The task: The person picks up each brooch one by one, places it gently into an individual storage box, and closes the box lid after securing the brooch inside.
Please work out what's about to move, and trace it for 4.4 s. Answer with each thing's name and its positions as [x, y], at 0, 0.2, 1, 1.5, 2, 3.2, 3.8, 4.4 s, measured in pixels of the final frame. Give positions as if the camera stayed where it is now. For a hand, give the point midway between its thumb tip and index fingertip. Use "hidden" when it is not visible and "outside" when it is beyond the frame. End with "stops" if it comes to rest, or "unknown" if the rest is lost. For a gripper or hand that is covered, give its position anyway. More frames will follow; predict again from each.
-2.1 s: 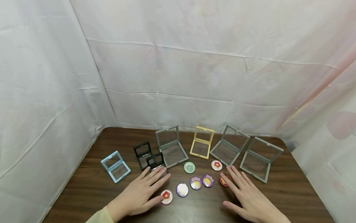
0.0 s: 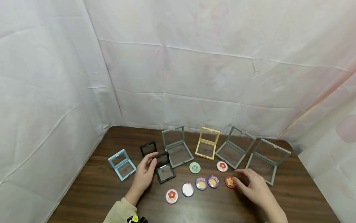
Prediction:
red brooch with gold star pattern: [231, 182] [231, 182] [230, 181] [229, 181] [229, 176] [204, 158] [190, 160] [182, 162]
right hand: [235, 178] [234, 180] [232, 183] [230, 183] [229, 181] [203, 161] [189, 160] [180, 162]

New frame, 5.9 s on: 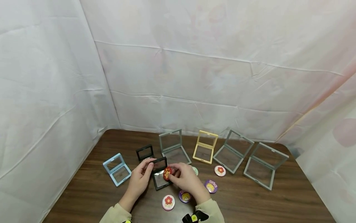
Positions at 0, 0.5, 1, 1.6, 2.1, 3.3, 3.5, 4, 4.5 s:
red brooch with gold star pattern: [168, 174] [168, 175] [164, 176] [162, 178] [162, 178] [163, 179] stops
left hand: [153, 163] [153, 163] [153, 163] [153, 163] [153, 163] [154, 166] [154, 167] [156, 170] [158, 174]
right hand: [167, 173] [166, 176] [163, 177] [162, 179] [162, 179] [166, 177] [168, 171] stops

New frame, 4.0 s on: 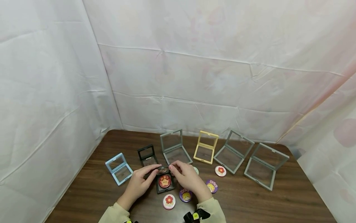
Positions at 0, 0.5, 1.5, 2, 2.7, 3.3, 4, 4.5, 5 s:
left hand: [157, 170] [159, 173] [162, 179] stops
right hand: [167, 168] [168, 169] [171, 178] stops

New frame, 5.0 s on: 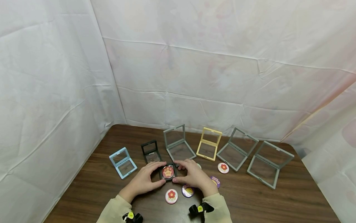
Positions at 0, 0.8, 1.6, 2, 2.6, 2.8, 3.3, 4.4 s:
left hand: [165, 173] [164, 173] [163, 152] [163, 143] [165, 135] stops
right hand: [172, 172] [172, 171] [172, 172] [172, 171] [172, 171] [172, 171] [173, 171] [197, 165]

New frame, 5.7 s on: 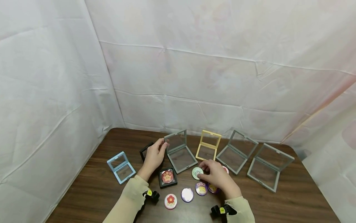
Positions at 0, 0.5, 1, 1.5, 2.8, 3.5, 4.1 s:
mint green round brooch: [197, 173] [199, 174] [198, 164] [195, 164] [190, 167] stops
large grey storage box: [180, 151] [181, 153] [184, 157] [185, 159] stops
left hand: [166, 143] [169, 144] [172, 147] [174, 148] stops
right hand: [198, 174] [200, 173] [199, 164] [196, 163] [190, 169] stops

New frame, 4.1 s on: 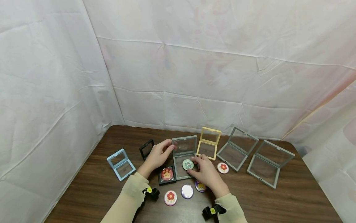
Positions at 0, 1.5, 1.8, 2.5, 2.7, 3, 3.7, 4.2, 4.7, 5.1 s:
large grey storage box: [185, 157] [187, 159] [187, 162] stops
left hand: [174, 146] [175, 150] [176, 155] [179, 158] [180, 157] [179, 158] [179, 163] stops
right hand: [188, 167] [201, 155] [200, 152] [197, 159] [197, 160] [197, 164] [197, 170] [196, 168] [197, 165] [196, 165]

